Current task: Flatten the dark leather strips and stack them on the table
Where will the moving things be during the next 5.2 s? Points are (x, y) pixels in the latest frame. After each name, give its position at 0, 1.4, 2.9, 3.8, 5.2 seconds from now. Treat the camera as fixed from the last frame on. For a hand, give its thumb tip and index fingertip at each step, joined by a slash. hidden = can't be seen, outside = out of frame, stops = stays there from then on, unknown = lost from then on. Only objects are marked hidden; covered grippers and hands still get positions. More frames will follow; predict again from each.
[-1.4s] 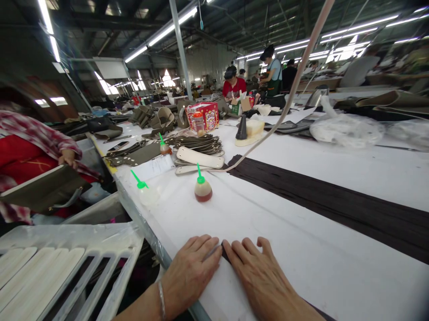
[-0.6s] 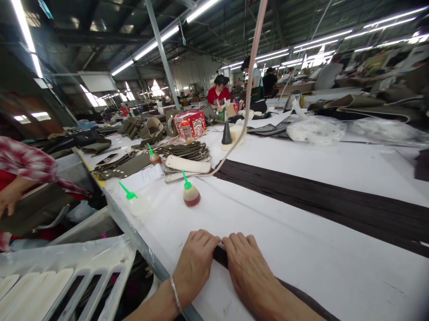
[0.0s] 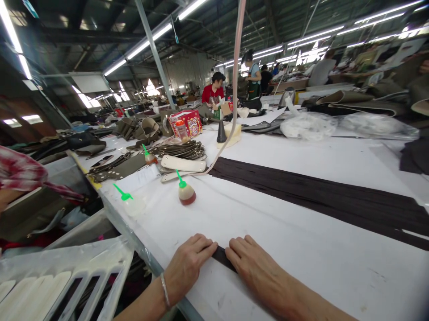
dark leather strip: (261, 285) (271, 287) (284, 299) (298, 318) (280, 296)
left hand: (212, 253)/(221, 247) (201, 263)/(234, 255) (228, 277)/(248, 263) outside/(279, 301) (257, 314)/(272, 297)
right hand: (237, 258)/(232, 264) (288, 293)/(266, 285) (312, 310)/(282, 299) (315, 301)/(298, 299) (280, 274)/(276, 278)

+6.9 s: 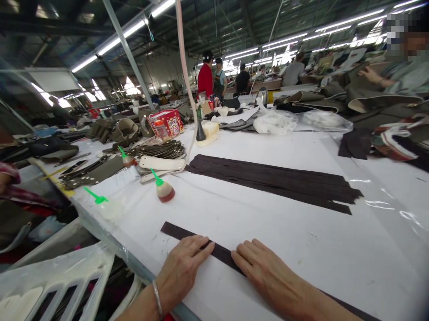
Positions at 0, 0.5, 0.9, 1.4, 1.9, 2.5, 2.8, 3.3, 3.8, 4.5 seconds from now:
dark leather strip: (233, 261) (234, 262) (244, 268) (257, 275) (266, 279) (269, 283) (266, 281) (268, 281) (270, 283) (286, 291)
left hand: (197, 256)/(215, 245) (203, 255)/(220, 248) (205, 254)/(228, 249) (215, 259)/(233, 254) (231, 262)/(254, 258) (246, 292)/(261, 279) (237, 277)/(256, 269) (234, 272)/(252, 265) (233, 276)/(259, 266) (242, 274)/(274, 273)
right hand: (245, 264)/(238, 267) (251, 267)/(240, 266) (267, 276)/(254, 274) (289, 287)/(267, 282) (291, 286)/(276, 287) (271, 265)/(271, 275) (275, 280)/(268, 272) (290, 286)/(278, 290) (304, 300)/(284, 293) (338, 320)/(310, 305)

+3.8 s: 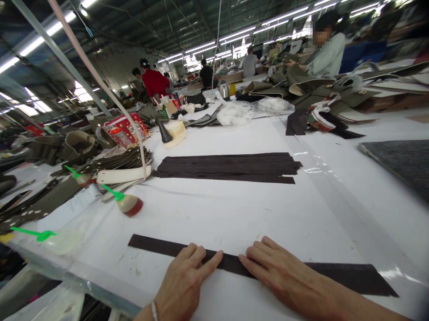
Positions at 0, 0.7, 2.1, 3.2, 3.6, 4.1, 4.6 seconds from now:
dark leather strip: (233, 264) (244, 267) (257, 272) (248, 275) (253, 277) (264, 280) (273, 283)
left hand: (201, 270)/(223, 252) (207, 264)/(234, 254) (254, 284)/(274, 266) (271, 283)/(291, 274) (294, 293)/(321, 280) (302, 294)/(332, 282) (329, 299)/(357, 289)
right hand: (258, 268)/(243, 269) (282, 275)/(263, 271) (310, 285)/(297, 284) (363, 298)/(345, 297) (372, 305)/(352, 301) (402, 315)/(370, 304) outside/(398, 311)

